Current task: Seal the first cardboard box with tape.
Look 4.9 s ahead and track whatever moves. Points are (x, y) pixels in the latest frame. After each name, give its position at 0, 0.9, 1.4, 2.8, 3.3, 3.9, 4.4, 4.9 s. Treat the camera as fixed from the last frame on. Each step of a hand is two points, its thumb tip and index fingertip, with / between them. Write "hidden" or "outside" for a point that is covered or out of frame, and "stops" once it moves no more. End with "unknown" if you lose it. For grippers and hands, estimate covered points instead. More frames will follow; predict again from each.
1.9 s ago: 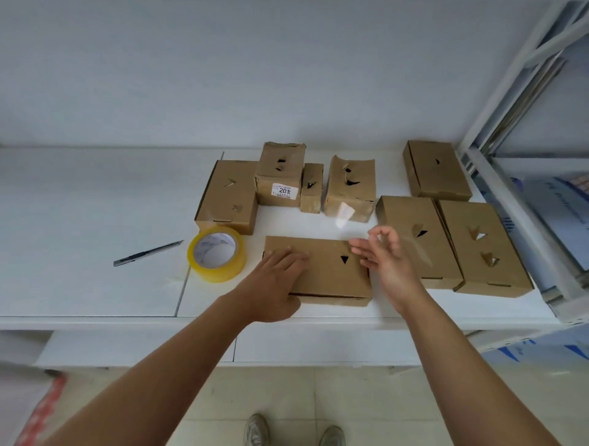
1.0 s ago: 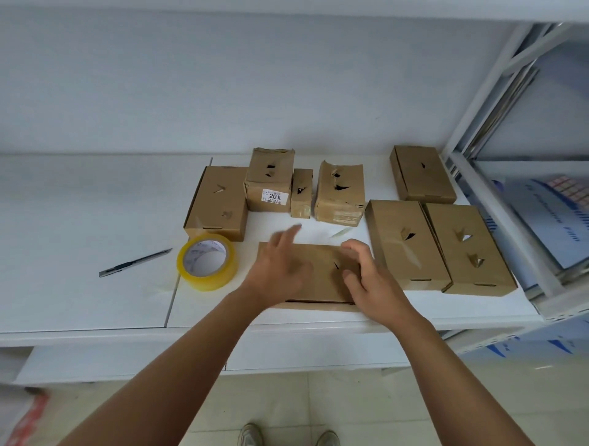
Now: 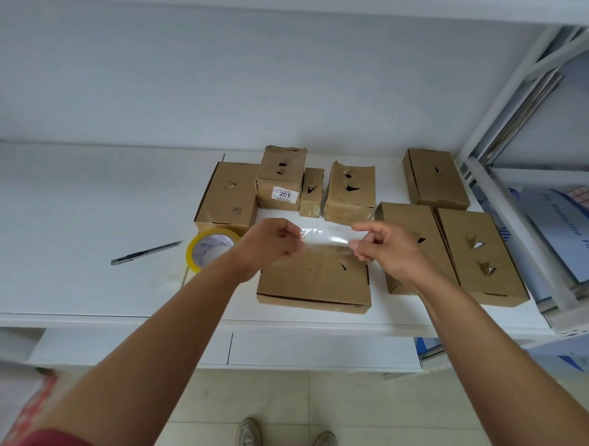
strip of clear tape: (327, 236) (326, 262) (325, 266) hidden hidden hidden hidden hidden
left hand: (298, 244)/(303, 240) (297, 252)/(297, 247) (304, 261)/(303, 251) (327, 292)/(324, 259) (328, 290)/(309, 251) (330, 290)/(315, 253) (333, 289)/(295, 251) (216, 266)/(205, 240)
right hand: (350, 244)/(349, 233) (349, 256)/(356, 251) (348, 259)/(351, 260) (331, 283)/(331, 254) (337, 286)/(347, 256) (337, 285)/(340, 256) (339, 288)/(356, 259) (290, 276)/(300, 244)

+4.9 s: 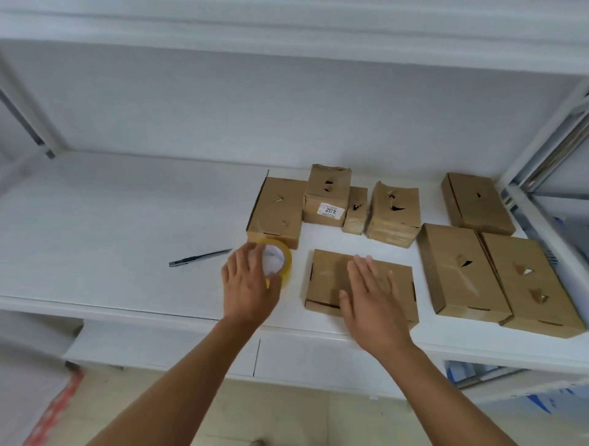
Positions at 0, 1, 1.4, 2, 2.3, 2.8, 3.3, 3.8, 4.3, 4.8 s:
yellow roll of packing tape: (267, 263) (278, 261) (298, 285) (331, 328) (365, 337) (387, 355) (377, 372) (374, 379) (364, 360) (381, 369)
left hand: (272, 274)/(262, 249) (225, 267)/(217, 267) (243, 251)/(250, 242) (306, 247)/(313, 245) (384, 258)/(393, 262) (411, 247)/(418, 249) (427, 289)/(431, 296) (414, 333)/(423, 336) (398, 303)/(411, 308) (372, 249)/(373, 252)
right hand: (344, 288)/(352, 259) (273, 272)/(276, 262) (276, 297)/(289, 252) (334, 310)/(340, 294) (359, 315)/(352, 303) (385, 349)/(377, 326) (379, 368)/(374, 353) (387, 295)/(411, 278) (403, 334)/(384, 321) (376, 348)/(382, 329)

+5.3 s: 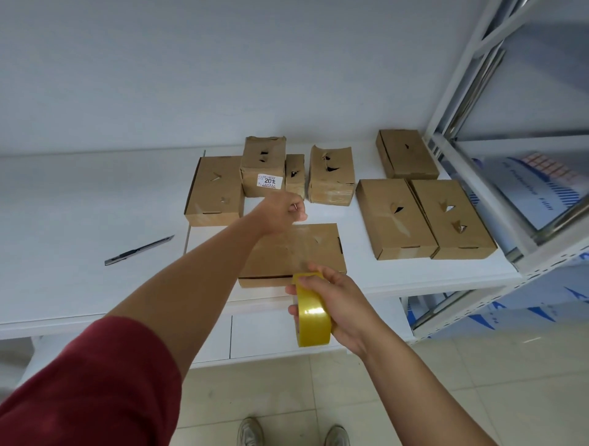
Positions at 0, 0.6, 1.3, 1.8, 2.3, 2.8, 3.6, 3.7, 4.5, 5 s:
flat cardboard box with shipping label: (293, 254) (293, 254) (293, 254) (293, 254) (293, 254) (294, 252) (275, 220) (276, 218) (285, 256) (282, 255)
yellow roll of packing tape: (312, 309) (302, 303) (303, 304) (302, 306) (305, 306) (304, 305) (343, 279) (344, 269) (336, 260) (325, 251)
left hand: (304, 217)/(302, 218) (299, 220)/(295, 221) (297, 220)/(295, 216) (286, 233)/(296, 225) (283, 289)/(290, 230) (288, 284)/(307, 240) (278, 233)/(275, 196) (278, 229)/(280, 196) (272, 240)/(285, 236) (310, 252)/(288, 212)
right hand: (297, 282)/(301, 265) (286, 270)/(293, 262) (285, 272)/(295, 262) (285, 276)/(292, 269) (289, 275)/(289, 272) (289, 299)/(306, 283) (333, 260)/(351, 275) (332, 252)/(350, 267) (314, 242)/(332, 250) (302, 243)/(323, 252)

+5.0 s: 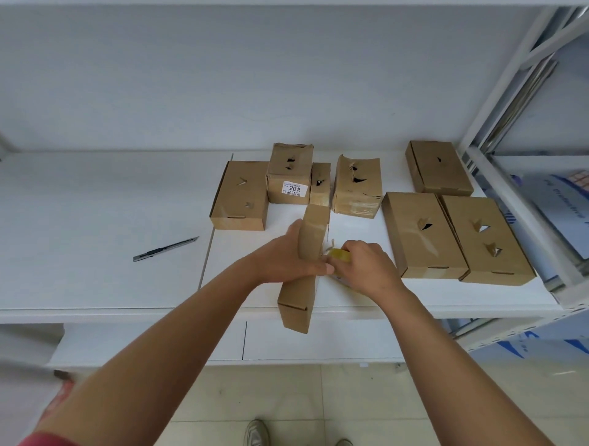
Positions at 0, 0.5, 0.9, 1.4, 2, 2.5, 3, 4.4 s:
flat cardboard box with shipping label: (305, 269) (281, 259) (273, 252) (275, 260) (287, 261) (281, 266) (262, 244) (260, 241)
yellow roll of packing tape: (348, 265) (330, 261) (361, 254) (338, 263) (331, 261) (322, 257) (346, 232) (343, 245)
left hand: (332, 266)/(312, 223) (294, 242)/(299, 210) (270, 230)/(266, 203) (264, 227)/(278, 236) (282, 228)/(283, 235) (297, 257)/(295, 218) (262, 223)/(263, 206) (238, 221)/(246, 194)
right hand: (324, 255)/(346, 266) (327, 277)/(342, 241) (359, 254)/(345, 227) (350, 270)/(325, 233) (331, 260)/(322, 221) (318, 250)/(318, 222) (345, 235)/(337, 203) (360, 256)/(363, 210)

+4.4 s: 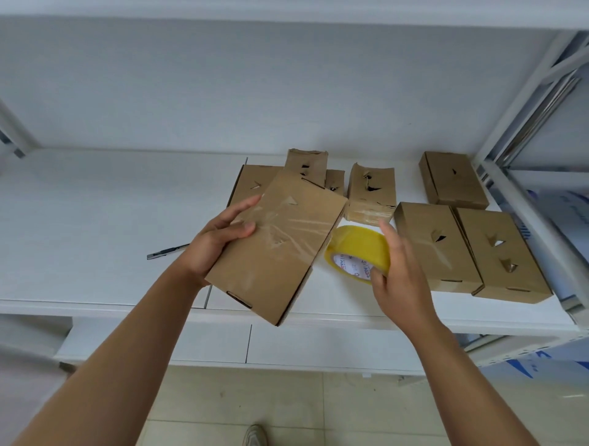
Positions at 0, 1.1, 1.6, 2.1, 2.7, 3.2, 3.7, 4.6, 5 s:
flat cardboard box with shipping label: (276, 246) (306, 268) (282, 261) (282, 255) (280, 263) (285, 247) (276, 258) (288, 269) (294, 275)
yellow roll of packing tape: (357, 254) (345, 256) (338, 240) (361, 255) (379, 249) (361, 254) (350, 256) (356, 257) (343, 255)
left hand: (255, 225)/(263, 198) (320, 246)/(311, 233) (295, 242)/(280, 201) (275, 225)/(269, 193) (277, 234)/(279, 200) (273, 218)/(276, 189) (257, 200)/(281, 210) (284, 215)/(290, 234) (344, 294)/(333, 244)
right hand: (374, 265)/(379, 219) (337, 253)/(347, 216) (341, 248)/(359, 215) (367, 251)/(340, 219) (389, 245)/(359, 202) (375, 260)/(348, 216) (361, 264)/(345, 222) (371, 270)/(356, 223) (345, 261)/(348, 212)

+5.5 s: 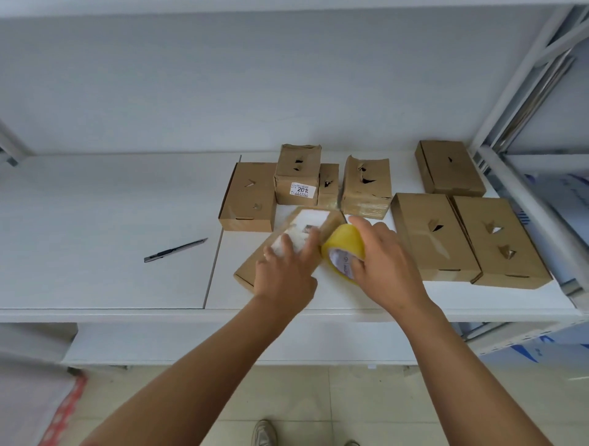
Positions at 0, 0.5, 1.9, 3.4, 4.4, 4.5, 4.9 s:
flat cardboard box with shipping label: (287, 252) (292, 215) (266, 283) (272, 281) stops
yellow roll of packing tape: (347, 253) (353, 232) (372, 266) (388, 267) stops
slim metal utility knife: (175, 250) (175, 250) (175, 250) (227, 215) (359, 224) (358, 224) (336, 215)
left hand: (308, 273)/(311, 226) (294, 222)/(278, 179) (276, 258)/(273, 232) (220, 229)/(221, 231) (296, 257)/(293, 244) (298, 261)/(292, 243) (308, 273)/(292, 244)
right hand: (349, 251)/(349, 218) (366, 230)/(337, 187) (367, 262)/(360, 233) (351, 237)/(370, 220) (348, 219)/(342, 229) (351, 222)/(345, 225) (333, 218)/(326, 219)

